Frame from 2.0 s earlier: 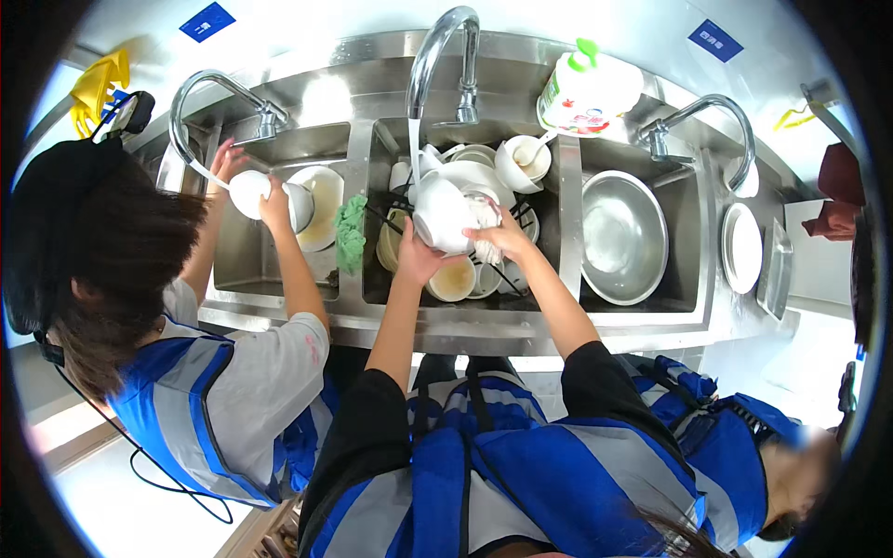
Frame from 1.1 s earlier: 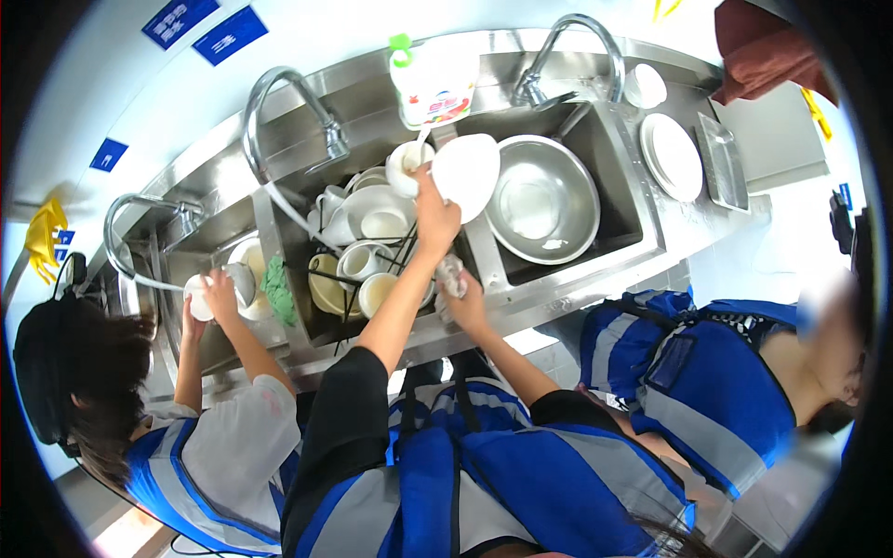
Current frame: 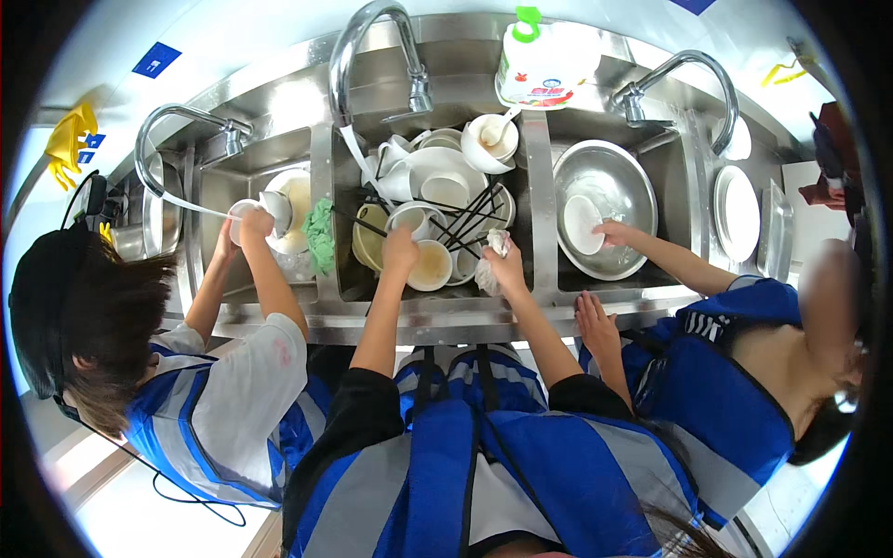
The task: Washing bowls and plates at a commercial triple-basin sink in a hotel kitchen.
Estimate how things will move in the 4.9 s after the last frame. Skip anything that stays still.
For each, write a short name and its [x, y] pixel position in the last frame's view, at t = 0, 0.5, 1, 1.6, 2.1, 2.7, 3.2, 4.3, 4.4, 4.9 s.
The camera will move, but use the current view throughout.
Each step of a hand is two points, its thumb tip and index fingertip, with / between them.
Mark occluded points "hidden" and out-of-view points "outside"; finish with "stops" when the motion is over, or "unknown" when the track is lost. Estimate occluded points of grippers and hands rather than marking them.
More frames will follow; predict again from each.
white dishcloth: [491, 261] [494, 252] [443, 229] [427, 196] [489, 263] [482, 283] [486, 239] [453, 217] [449, 220] [444, 232]
small white bowl: [428, 265] [430, 265] [388, 207] [384, 221] [443, 255] [421, 253] [436, 242] [437, 233] stops
left hand: [413, 241]/[409, 235] [424, 250]/[423, 250] [395, 223]/[398, 214] [390, 239]/[383, 228] [444, 268]/[420, 251] [531, 239]/[528, 237] [529, 232]/[542, 224] [440, 249]/[421, 222] [440, 248]/[422, 220] [429, 243]/[415, 212]
right hand: [485, 247]/[490, 237] [486, 238]/[492, 226] [425, 213]/[431, 208] [416, 186]/[431, 176] [485, 242]/[484, 241] [463, 253]/[472, 236] [492, 227]/[494, 225] [456, 224]/[462, 199] [452, 230]/[454, 204] [444, 251]/[438, 234]

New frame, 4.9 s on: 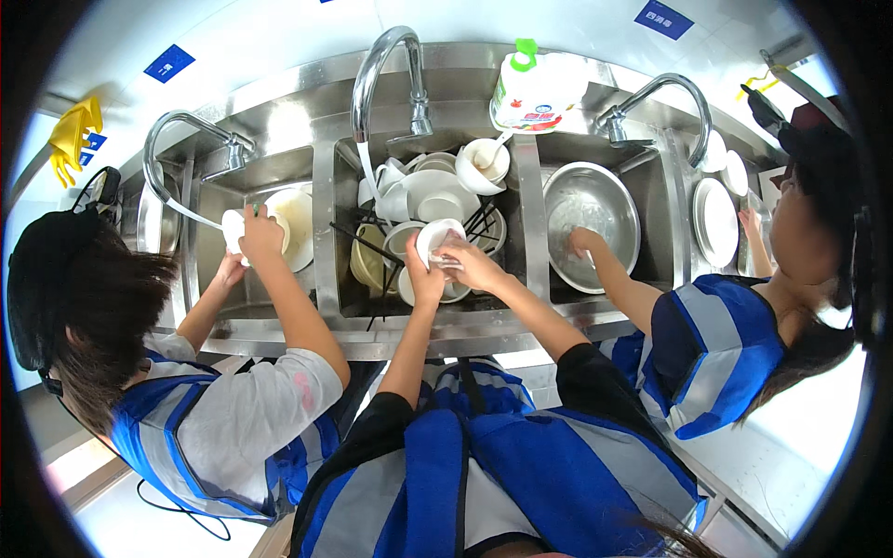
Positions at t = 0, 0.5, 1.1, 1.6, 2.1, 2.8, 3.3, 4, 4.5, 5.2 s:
white dishcloth: [446, 251] [440, 248] [476, 207] [550, 110] [548, 102] [564, 114] [437, 217] [417, 242] [423, 274] [455, 258]
small white bowl: [441, 244] [433, 239] [450, 215] [510, 115] [509, 82] [494, 121] [428, 201] [415, 229] [411, 257] [418, 273]
left hand: [432, 262]/[418, 232] [424, 260]/[413, 230] [441, 231]/[428, 206] [512, 131]/[498, 120] [520, 99]/[514, 91] [477, 138]/[467, 111] [429, 224]/[406, 188] [407, 251]/[384, 219] [410, 278]/[390, 249] [418, 291]/[397, 265]
right hand: [447, 270]/[441, 253] [436, 257]/[438, 244] [472, 208]/[474, 184] [520, 89]/[529, 53] [525, 78]/[527, 70] [553, 113]/[563, 93] [435, 228]/[429, 208] [412, 256]/[413, 239] [430, 274]/[426, 262] [469, 259]/[467, 248]

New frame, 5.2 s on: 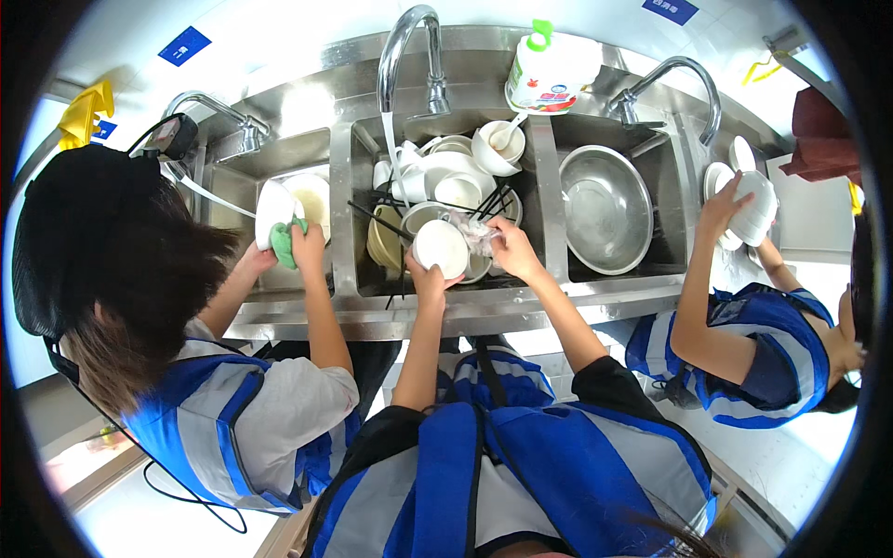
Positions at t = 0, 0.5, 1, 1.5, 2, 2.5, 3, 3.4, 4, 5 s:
white dishcloth: [477, 234] [492, 230] [469, 242] [455, 244] [451, 228] [459, 227] [469, 241] [467, 241] [465, 226] [454, 238]
small white bowl: [440, 250] [441, 248] [447, 241] [450, 240] [442, 230] [450, 226] [461, 223] [455, 225] [456, 223] [446, 217]
left hand: [440, 268]/[419, 242] [440, 267]/[419, 240] [443, 266]/[419, 234] [436, 263]/[424, 228] [421, 236]/[419, 207] [436, 233]/[435, 209] [445, 238]/[441, 212] [442, 237]/[433, 213] [444, 239]/[435, 218] [424, 227]/[422, 211]
right hand: [491, 235]/[489, 225] [489, 228]/[493, 222] [464, 253]/[473, 225] [451, 243]/[465, 226] [457, 219]/[463, 203] [464, 216]/[474, 200] [470, 224]/[487, 208] [471, 222]/[479, 212] [470, 214]/[478, 200] [459, 226]/[460, 212]

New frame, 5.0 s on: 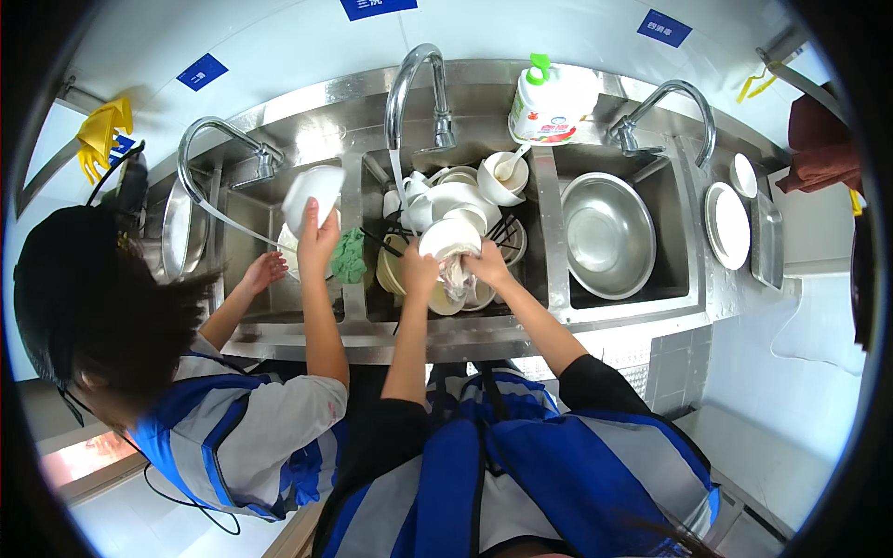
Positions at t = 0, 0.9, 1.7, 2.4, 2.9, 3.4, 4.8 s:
white dishcloth: [458, 268] [460, 290] [469, 284] [473, 291] [464, 285] [455, 268] [479, 264]
small white bowl: [449, 247] [449, 276] [457, 275] [452, 284] [452, 276] [455, 286] [448, 255]
left hand: [428, 257]/[427, 241] [589, 241]/[582, 236] [606, 246]/[608, 240] [478, 264]/[482, 243] [435, 282]/[432, 266] [437, 277]/[434, 267] [427, 273]/[424, 251]
right hand: [462, 256]/[463, 242] [460, 285]/[468, 274] [473, 272]/[478, 263] [472, 274]/[470, 261] [466, 269]/[473, 260] [457, 267]/[452, 252] [477, 255]/[465, 243]

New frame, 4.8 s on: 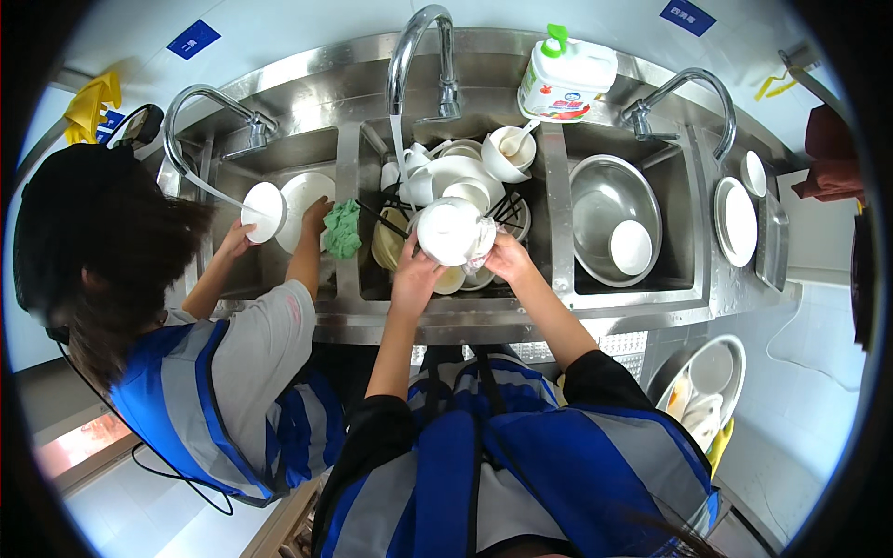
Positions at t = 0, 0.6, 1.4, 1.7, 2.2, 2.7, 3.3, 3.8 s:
white dishcloth: [481, 243] [486, 233] [457, 264] [446, 268] [440, 274] [425, 266] stops
small white bowl: [449, 232] [435, 242] [430, 248] [420, 252] [401, 254] [389, 247] [390, 243] [400, 238]
left hand: [426, 250]/[424, 226] [408, 244]/[421, 229] [399, 244]/[413, 233] [412, 254]/[408, 241] [415, 286]/[416, 270] [411, 282]/[403, 266] [413, 278]/[407, 264] [407, 275]/[408, 260]
right hand: [480, 233]/[468, 220] [472, 225]/[462, 206] [457, 234]/[448, 229] [461, 243]/[438, 237] [449, 255]/[427, 249] [433, 249]/[412, 244] [439, 244]/[417, 239] [430, 237]/[428, 227]

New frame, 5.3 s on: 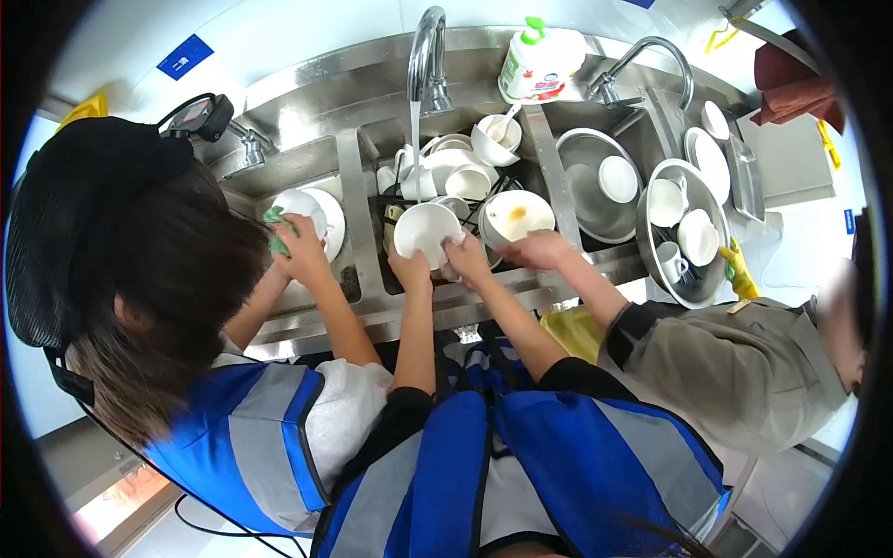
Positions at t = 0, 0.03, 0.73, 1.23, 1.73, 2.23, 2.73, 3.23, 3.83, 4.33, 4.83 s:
white dishcloth: [452, 265] [451, 265] [438, 239] [439, 234] [436, 246] stops
small white bowl: [427, 236] [427, 235] [423, 198] [424, 202] [413, 211] [410, 211] [414, 207] stops
left hand: [416, 247]/[407, 236] [413, 248]/[404, 236] [414, 212]/[407, 198] [420, 224]/[413, 210] [404, 229]/[389, 216] [403, 231]/[396, 222] [408, 226]/[397, 217] [414, 228]/[399, 211] [421, 234]/[411, 218] [415, 231]/[400, 214] [417, 234]/[399, 206]
right hand: [445, 237]/[444, 232] [444, 237]/[444, 232] [434, 205]/[437, 206] [434, 214]/[454, 205] [425, 217]/[436, 215] [422, 218]/[436, 217] [425, 216]/[441, 216] [429, 214]/[439, 212] [433, 219]/[443, 212] [436, 219]/[444, 217] [438, 231]/[437, 218]

